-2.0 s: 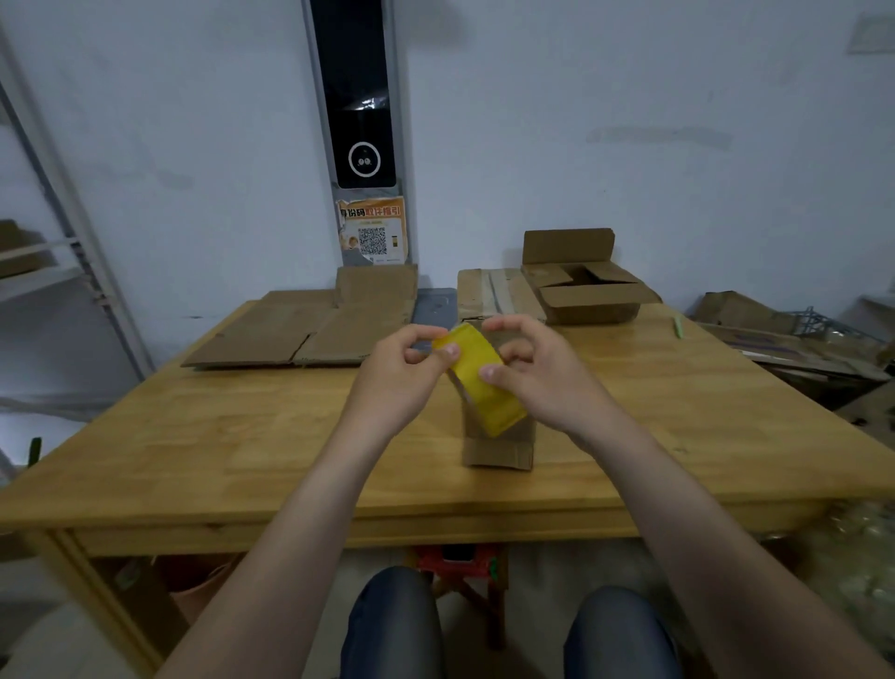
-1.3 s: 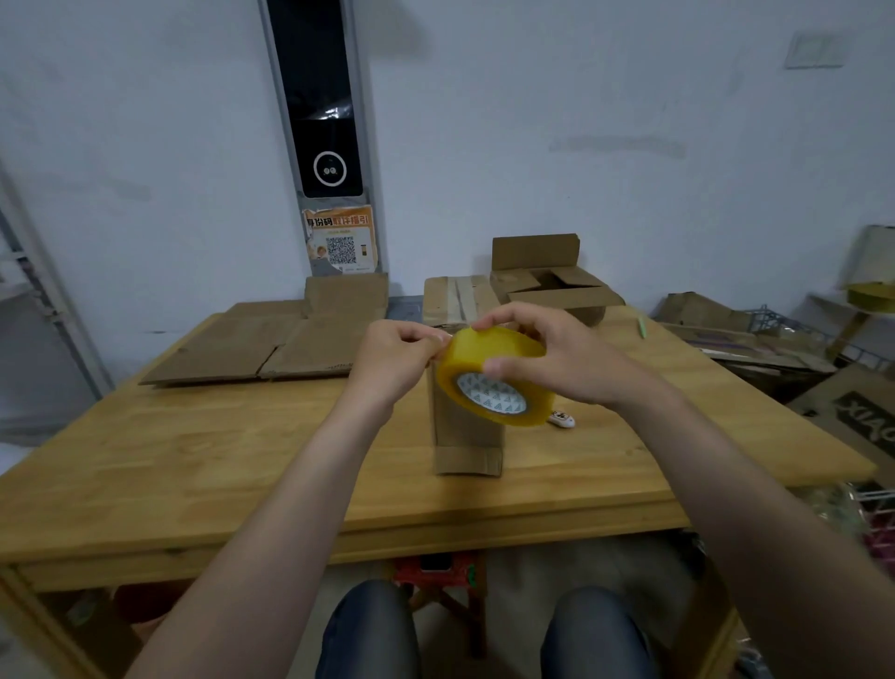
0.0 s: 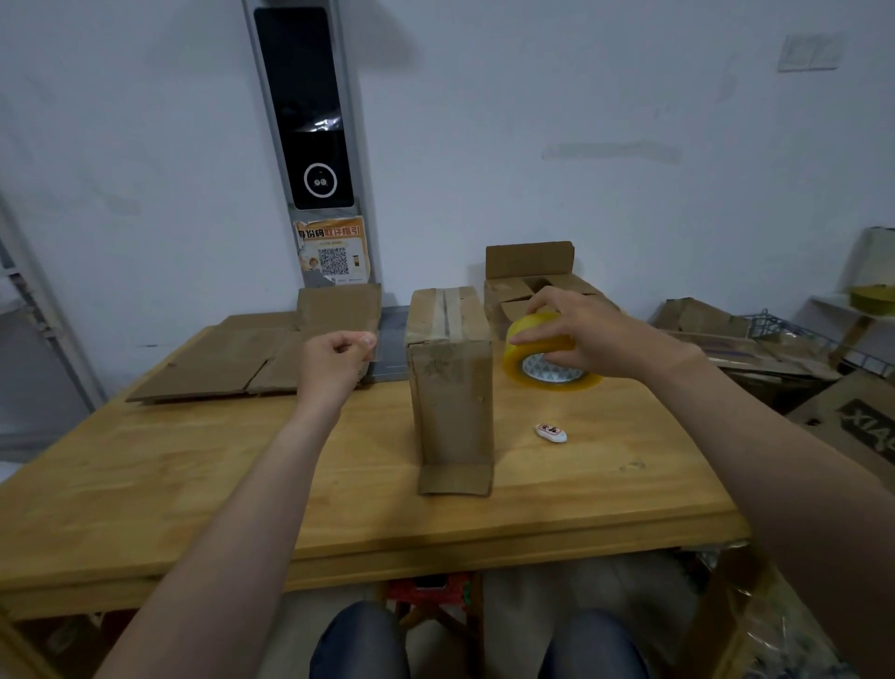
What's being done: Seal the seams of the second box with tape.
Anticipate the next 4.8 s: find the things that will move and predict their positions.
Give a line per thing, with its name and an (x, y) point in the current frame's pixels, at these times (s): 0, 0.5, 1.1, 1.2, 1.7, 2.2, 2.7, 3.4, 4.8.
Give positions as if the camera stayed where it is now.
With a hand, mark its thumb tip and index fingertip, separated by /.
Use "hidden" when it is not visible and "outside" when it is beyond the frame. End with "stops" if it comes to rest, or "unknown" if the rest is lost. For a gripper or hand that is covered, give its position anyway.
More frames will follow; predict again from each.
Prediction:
yellow tape roll: (554, 356) (533, 363) (520, 359) (518, 359) (513, 359) (511, 360) (506, 361) (492, 374) (454, 369)
narrow cardboard box with taped seam: (452, 382) (452, 382) (452, 382) (452, 382) (447, 369) (441, 367) (443, 369) (428, 370) (391, 388)
left hand: (370, 332)/(375, 335) (381, 338)/(384, 339) (400, 326)/(405, 325) (399, 328)/(402, 326) (394, 318)/(404, 321) (470, 355)/(463, 314) (419, 333)/(413, 311) (397, 336)/(374, 308) (408, 357)/(405, 350)
right hand: (542, 358)/(511, 341) (522, 361)/(482, 338) (513, 354)/(473, 320) (511, 353)/(470, 320) (507, 351)/(466, 319) (500, 352)/(465, 317) (498, 351)/(463, 315) (482, 365)/(448, 326) (441, 385)/(439, 342)

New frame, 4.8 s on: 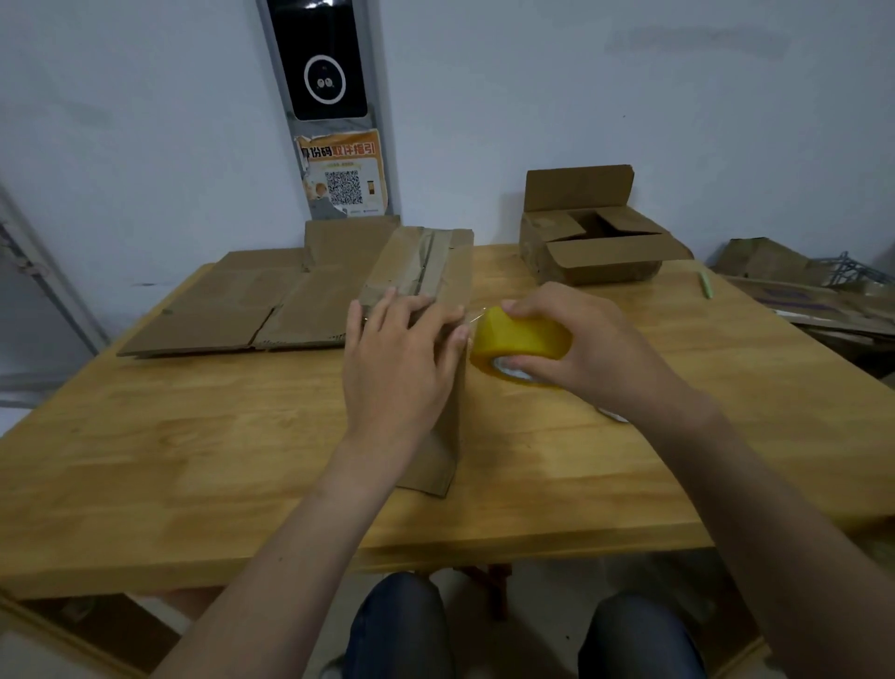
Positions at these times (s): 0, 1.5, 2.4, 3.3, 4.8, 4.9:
yellow tape roll: (522, 346) (512, 358) (508, 367) (518, 370) (464, 375) (463, 363)
narrow cardboard box with taped seam: (422, 350) (416, 350) (404, 352) (418, 358) (471, 267) (473, 263)
left hand: (459, 327)/(452, 315) (437, 340)/(421, 306) (341, 350)/(364, 315) (460, 330)/(431, 327) (489, 277)/(468, 148) (489, 263)/(455, 136)
right hand: (504, 367)/(501, 307) (474, 355)/(434, 302) (475, 353)/(437, 300) (503, 379)/(485, 339) (468, 290)/(467, 114) (465, 268)/(463, 107)

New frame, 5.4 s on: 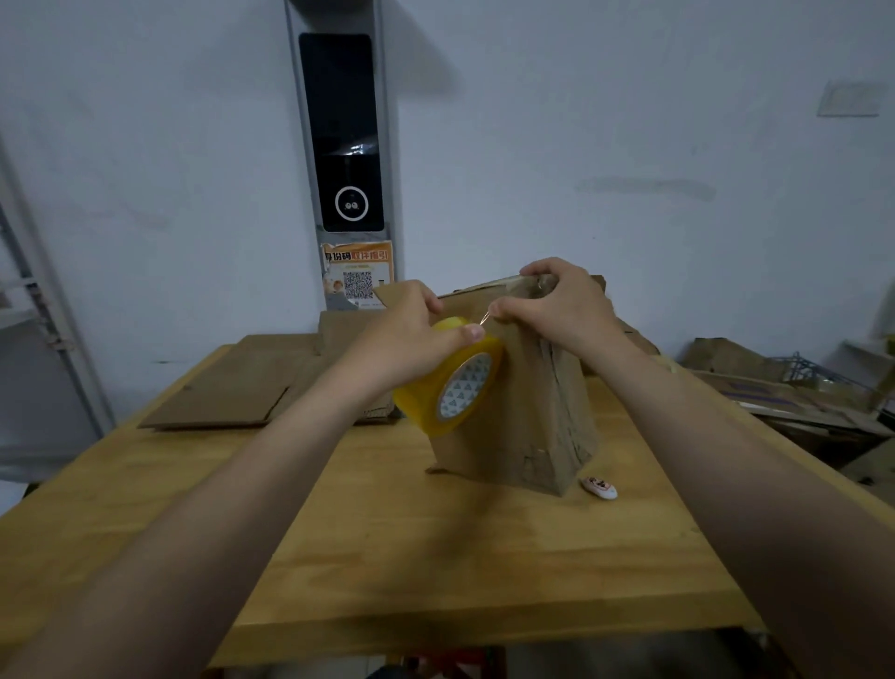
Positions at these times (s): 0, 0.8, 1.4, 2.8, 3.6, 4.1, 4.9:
yellow tape roll: (450, 378) (453, 411) (433, 446) (438, 451) (435, 447) (434, 448) (441, 452)
narrow cardboard box with taped seam: (503, 385) (475, 403) (469, 402) stops
small white oval cutter: (598, 487) hidden hidden (586, 487) (583, 410) (565, 368) (495, 390)
left hand: (481, 322)/(440, 306) (488, 391)/(462, 374) (478, 398)/(454, 389) (471, 400)/(457, 392) (470, 397)/(466, 391) (469, 400)/(467, 392) (471, 399)/(473, 403)
right hand: (493, 303)/(521, 269) (501, 376)/(497, 346) (488, 375)/(497, 353) (591, 493)/(591, 500) (574, 407)/(568, 403) (560, 365)/(544, 350) (484, 392)/(486, 384)

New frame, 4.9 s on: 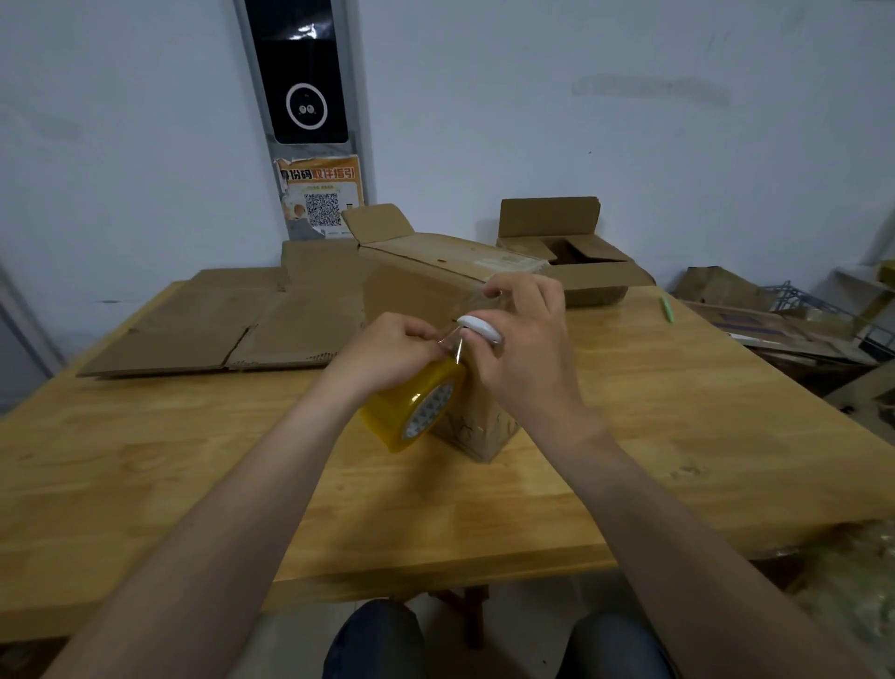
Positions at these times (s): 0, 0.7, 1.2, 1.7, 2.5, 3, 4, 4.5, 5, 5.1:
yellow tape roll: (417, 402) (405, 401) (383, 423) (418, 452) (411, 415) (388, 365) (386, 383) (394, 403) (383, 400) (396, 402)
small white oval cutter: (480, 329) (473, 350) (505, 357) (573, 447) (584, 455) stops
left hand: (451, 340)/(453, 344) (442, 340)/(447, 349) (417, 363)/(424, 369) (444, 397)/(447, 397) (438, 356)/(444, 359) (412, 308)/(418, 308) (412, 321)/(418, 319) (406, 346)/(409, 331) (387, 346)/(387, 332) (402, 350)/(402, 335)
right hand: (466, 331)/(468, 323) (462, 350)/(475, 356) (490, 364)/(496, 357) (566, 444)/(564, 437) (548, 378)/(555, 334) (475, 277)/(477, 259) (488, 280)/(475, 262) (501, 298)/(496, 274) (497, 313)/(532, 249) (499, 330)/(536, 259)

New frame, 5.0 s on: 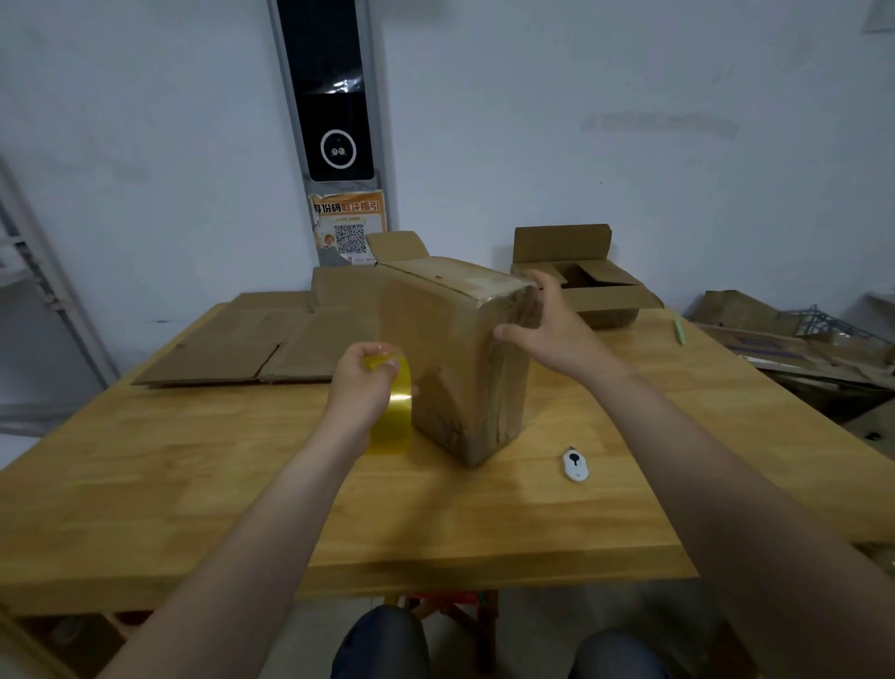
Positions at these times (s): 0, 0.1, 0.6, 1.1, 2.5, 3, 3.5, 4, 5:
yellow tape roll: (389, 406) (400, 408) (399, 352) (407, 328) (368, 362) (336, 434) (386, 396) (365, 398) (404, 365)
narrow cardboard box with taped seam: (456, 353) (454, 354) (474, 357) (484, 349) (464, 419) (462, 419) (472, 420) (463, 406) (478, 378)
left hand: (393, 358)/(394, 345) (407, 362)/(407, 348) (395, 302)/(397, 289) (415, 276)/(419, 265) (384, 317)/(392, 311) (353, 383)/(360, 378) (400, 377)/(410, 372) (404, 389)/(410, 383) (444, 400)/(440, 366)
right hand: (490, 329)/(525, 273) (493, 345)/(530, 282) (501, 276)/(514, 298) (514, 272)/(524, 256) (505, 394)/(483, 404) (469, 403)/(455, 399) (482, 482)/(495, 445) (479, 455)/(502, 403) (485, 449)/(501, 427)

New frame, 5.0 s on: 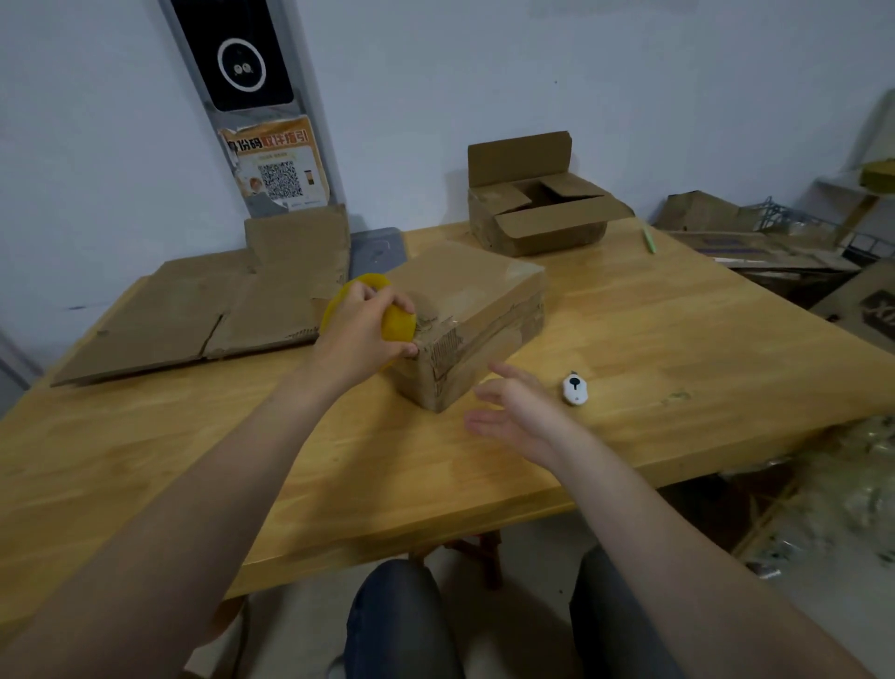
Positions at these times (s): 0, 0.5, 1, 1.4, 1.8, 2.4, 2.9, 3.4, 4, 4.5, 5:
yellow tape roll: (369, 316) (339, 333) (376, 375) (275, 276) (308, 335) (314, 331) (290, 306) (288, 327) (266, 329) (290, 316) (348, 365)
narrow cardboard box with taped seam: (454, 319) (441, 320) (437, 322) (406, 279) (422, 350) (433, 356) (415, 347) (410, 333) (388, 327) (368, 279) (432, 342)
left hand: (422, 349)/(410, 311) (376, 343)/(350, 316) (395, 344)/(371, 337) (301, 233)/(265, 213) (331, 287)/(308, 266) (341, 308)/(326, 282) (336, 318)/(336, 299) (341, 328)/(335, 310) (323, 334)/(316, 315) (312, 287)/(293, 268) (366, 331)/(346, 312)
right hand: (474, 394)/(486, 368) (502, 318)/(495, 270) (475, 317)/(481, 288) (444, 264)/(452, 227) (417, 374)/(402, 327) (460, 363)/(451, 329) (406, 363)/(441, 328) (463, 357)/(480, 320) (420, 336)/(478, 319) (414, 256)/(431, 235) (444, 300)/(433, 265)

